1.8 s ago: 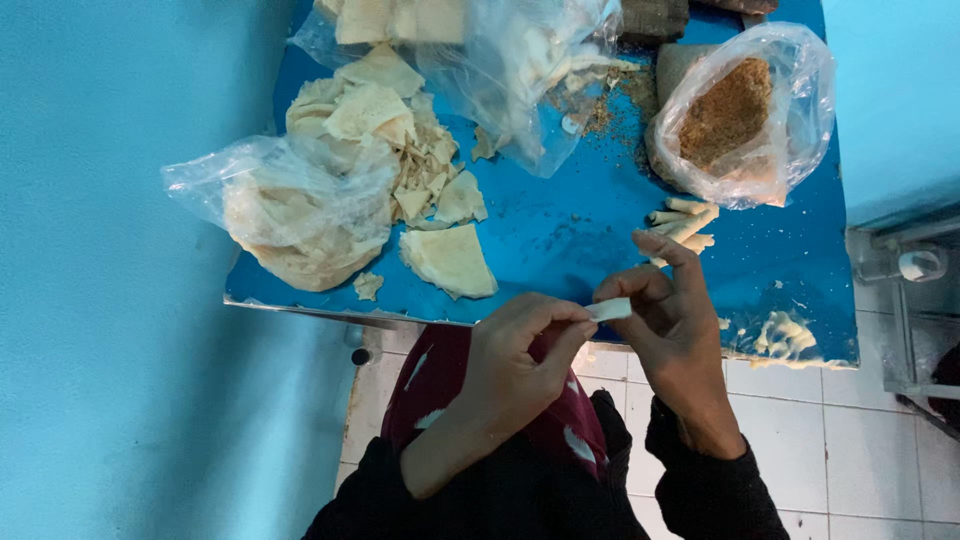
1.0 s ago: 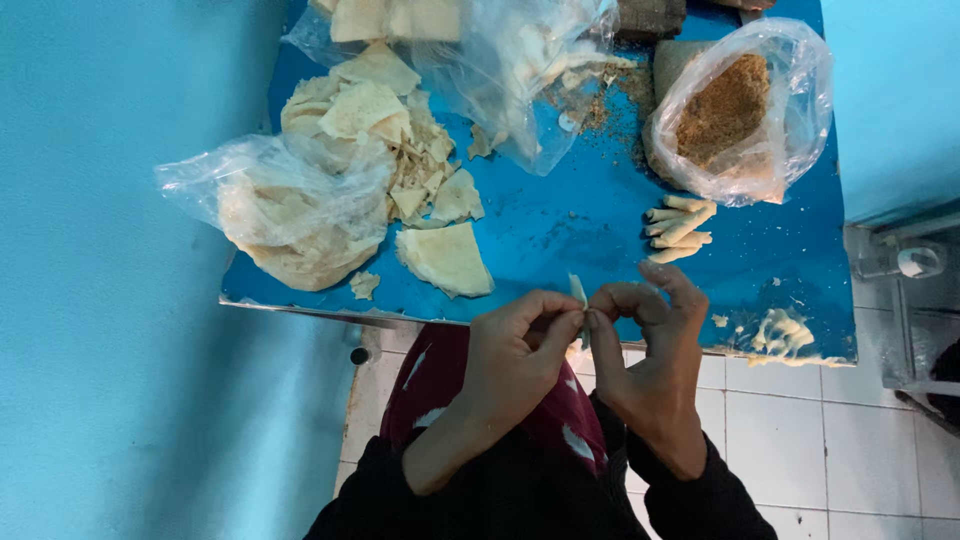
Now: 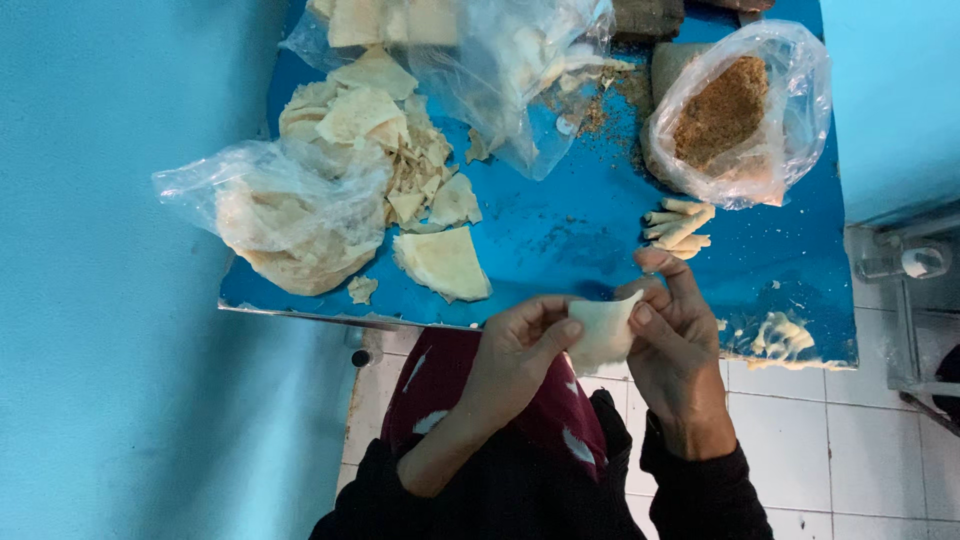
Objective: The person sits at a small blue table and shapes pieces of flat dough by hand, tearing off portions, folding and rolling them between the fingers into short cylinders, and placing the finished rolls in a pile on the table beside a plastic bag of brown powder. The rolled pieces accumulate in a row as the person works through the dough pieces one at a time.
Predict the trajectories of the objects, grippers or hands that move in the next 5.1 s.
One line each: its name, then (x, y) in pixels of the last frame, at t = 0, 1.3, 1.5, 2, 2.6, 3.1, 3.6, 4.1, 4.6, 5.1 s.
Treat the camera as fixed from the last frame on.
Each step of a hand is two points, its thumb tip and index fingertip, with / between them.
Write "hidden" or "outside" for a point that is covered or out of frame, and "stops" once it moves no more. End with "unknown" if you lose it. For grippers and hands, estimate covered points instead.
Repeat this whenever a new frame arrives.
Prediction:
thin square dough wrapper: (602, 330) (586, 314) (583, 315) (584, 304) (583, 314) (583, 316) (585, 323) (583, 327) (597, 340) (596, 340)
left hand: (575, 325)/(583, 310) (589, 327)/(582, 322) (585, 327)/(578, 322) (582, 326)/(580, 318) (581, 321)/(579, 324) (588, 330)/(580, 327) (591, 345)/(582, 335) (590, 348)/(583, 342) (591, 356)/(583, 345) (595, 357)/(587, 348)
right hand: (638, 308)/(647, 255) (609, 329)/(661, 274) (608, 332)/(660, 284) (604, 332)/(641, 309) (600, 339)/(662, 298) (600, 337)/(658, 299) (599, 342)/(645, 297) (599, 346)/(642, 299) (612, 351)/(647, 300) (609, 355)/(652, 308)

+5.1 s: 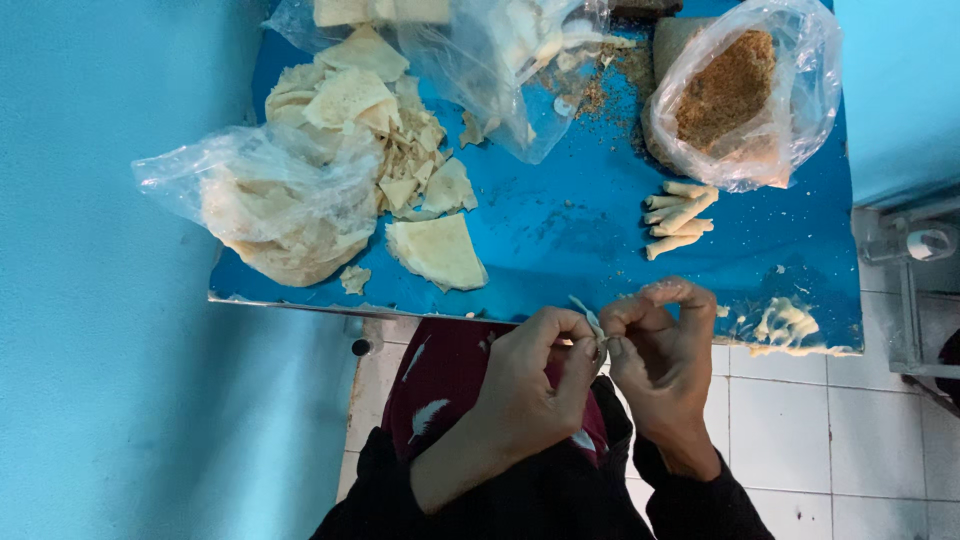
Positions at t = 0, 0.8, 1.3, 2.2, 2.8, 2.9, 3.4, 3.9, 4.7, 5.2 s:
thin square dough wrapper: (595, 328) (585, 317) (570, 312) (470, 273) (597, 274) (635, 274) (588, 286) stops
thin ragged dough wrapper: hidden hidden (591, 301) (548, 247) (497, 187) stops
left hand: (594, 345)/(586, 336) (588, 336)/(566, 314) (547, 305)/(538, 292) (449, 254)/(441, 235) (557, 264)/(558, 231) (544, 263)/(549, 232) (561, 305)/(567, 282) (563, 332)/(556, 299) (557, 331)/(565, 300) (559, 329)/(566, 296)
right hand: (609, 343)/(653, 295) (598, 338)/(636, 294) (619, 301)/(665, 257) (596, 227)/(608, 164) (633, 272)/(673, 194) (660, 262)/(720, 186) (671, 279)/(643, 223) (640, 289)/(573, 244) (634, 280)/(571, 256) (640, 283)/(575, 245)

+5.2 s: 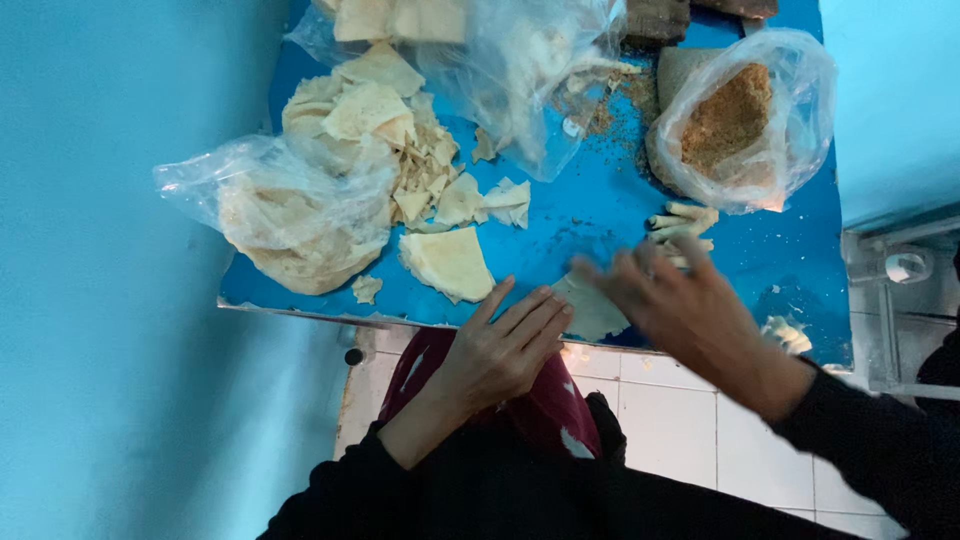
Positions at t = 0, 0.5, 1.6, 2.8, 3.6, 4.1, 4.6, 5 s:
thin square dough wrapper: (590, 307) (582, 306) (582, 306) (582, 305) (581, 292) (573, 290) (580, 292) (575, 284)
left hand: (559, 342)/(567, 310) (555, 344)/(565, 312) (538, 311)/(530, 289) (556, 311)/(550, 307) (559, 320)/(564, 311) (564, 327)/(566, 313) (573, 300)/(568, 294) (555, 313)/(560, 298)
right hand: (639, 299)/(577, 260) (655, 276)/(619, 260) (704, 124)/(738, 76) (634, 313)/(627, 276) (598, 344)/(605, 275) (595, 313)/(591, 261) (591, 297)/(587, 237) (600, 303)/(595, 259)

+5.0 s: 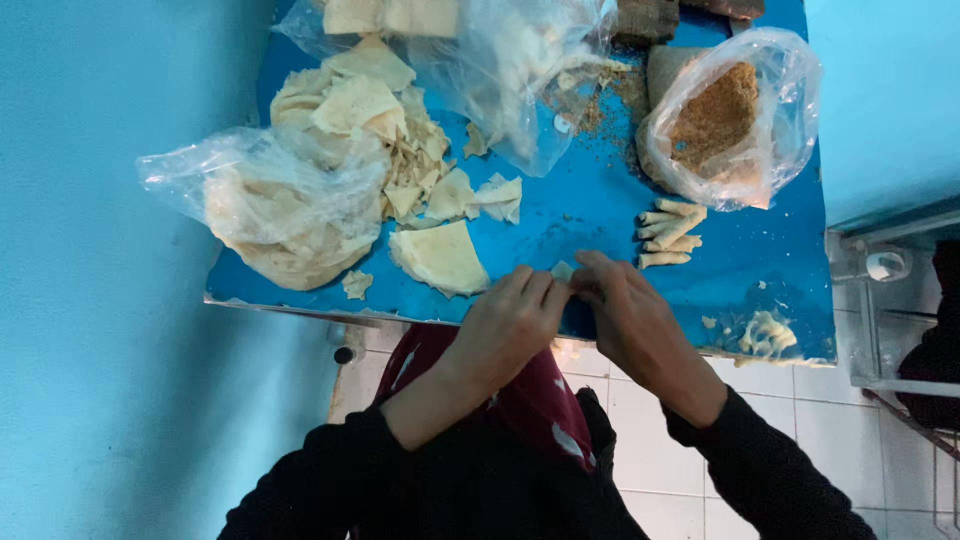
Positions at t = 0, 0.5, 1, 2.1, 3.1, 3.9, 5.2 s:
thin square dough wrapper: (566, 279) (570, 294) (618, 247) hidden (672, 214) stops
thin ragged dough wrapper: (498, 197) (498, 197) (507, 197) (604, 268) (575, 299) stops
left hand: (546, 308)/(551, 293) (558, 344)/(553, 291) (492, 195)/(492, 190) (548, 238)/(563, 243) (516, 277)/(537, 234) (563, 344)/(568, 314) (585, 327)/(554, 292)
right hand: (590, 298)/(585, 254) (606, 339)/(587, 292) (625, 258)/(645, 216) (635, 259)/(648, 195) (640, 298)/(652, 238) (795, 374)/(765, 348) (588, 279)/(590, 224)

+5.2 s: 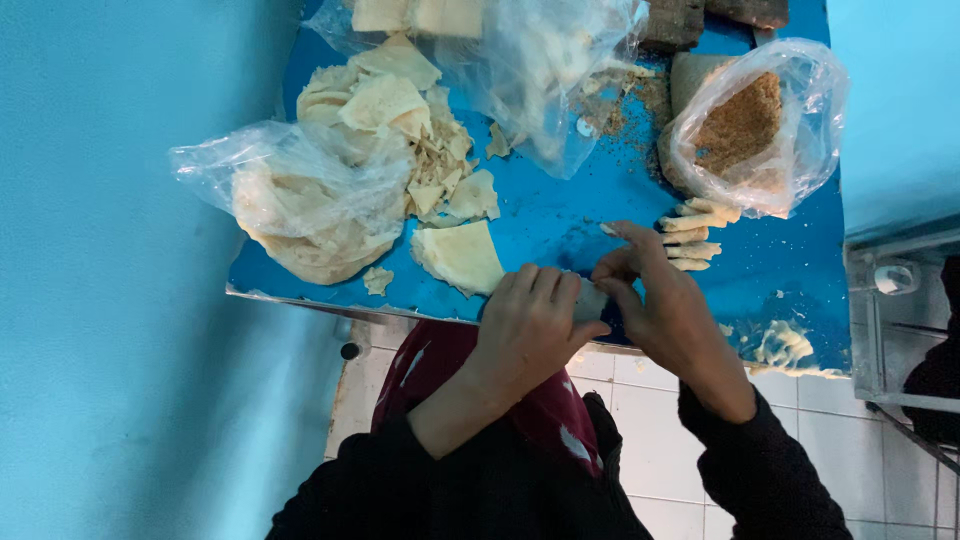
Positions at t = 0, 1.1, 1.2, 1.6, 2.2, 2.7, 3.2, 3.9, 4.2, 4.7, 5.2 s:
small pale dough scrap: (473, 195) (473, 195) (473, 195) (473, 195) (473, 195) (473, 195) (473, 195) (471, 195) (534, 200) (575, 233) (570, 255)
left hand: (597, 332)/(568, 296) (574, 285)/(566, 259) (557, 292)/(544, 248) (564, 335)/(570, 306) (568, 354)/(591, 326) (570, 356)/(588, 326) (564, 355)/(586, 326) (556, 360)/(591, 331) (499, 211)/(483, 164) (554, 215)/(563, 211) (564, 249)/(573, 240)
right hand: (602, 284)/(607, 229) (620, 278)/(643, 200) (631, 284)/(645, 211) (658, 291)/(624, 266) (624, 304)/(580, 266) (625, 299)/(575, 269) (616, 301)/(568, 271) (501, 184)/(460, 141) (550, 182)/(538, 127) (594, 237)/(599, 181) (607, 251)/(607, 200)

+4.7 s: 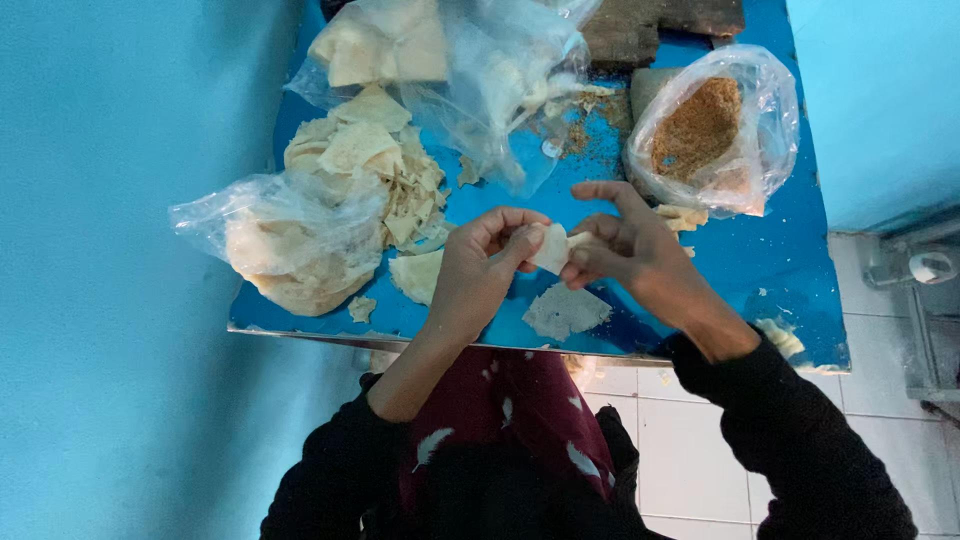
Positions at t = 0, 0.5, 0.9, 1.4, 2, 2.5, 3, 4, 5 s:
small pale dough scrap: (554, 247) (552, 270) (491, 274) (560, 305) (565, 320) (569, 315) stops
left hand: (536, 232)/(545, 227) (550, 264)/(560, 254) (493, 262)/(498, 265) (549, 297)/(548, 289) (552, 348)/(548, 324) (540, 344)/(546, 324) (525, 334)/(525, 319) (539, 320)/(529, 320) (543, 315)/(541, 308)
right hand: (575, 250)/(577, 196) (590, 262)/(588, 213) (541, 251)/(525, 185) (574, 298)/(580, 218) (583, 311)/(584, 243) (676, 214)/(679, 169) (662, 152)/(673, 145) (579, 301)/(590, 260) (622, 307)/(610, 268)

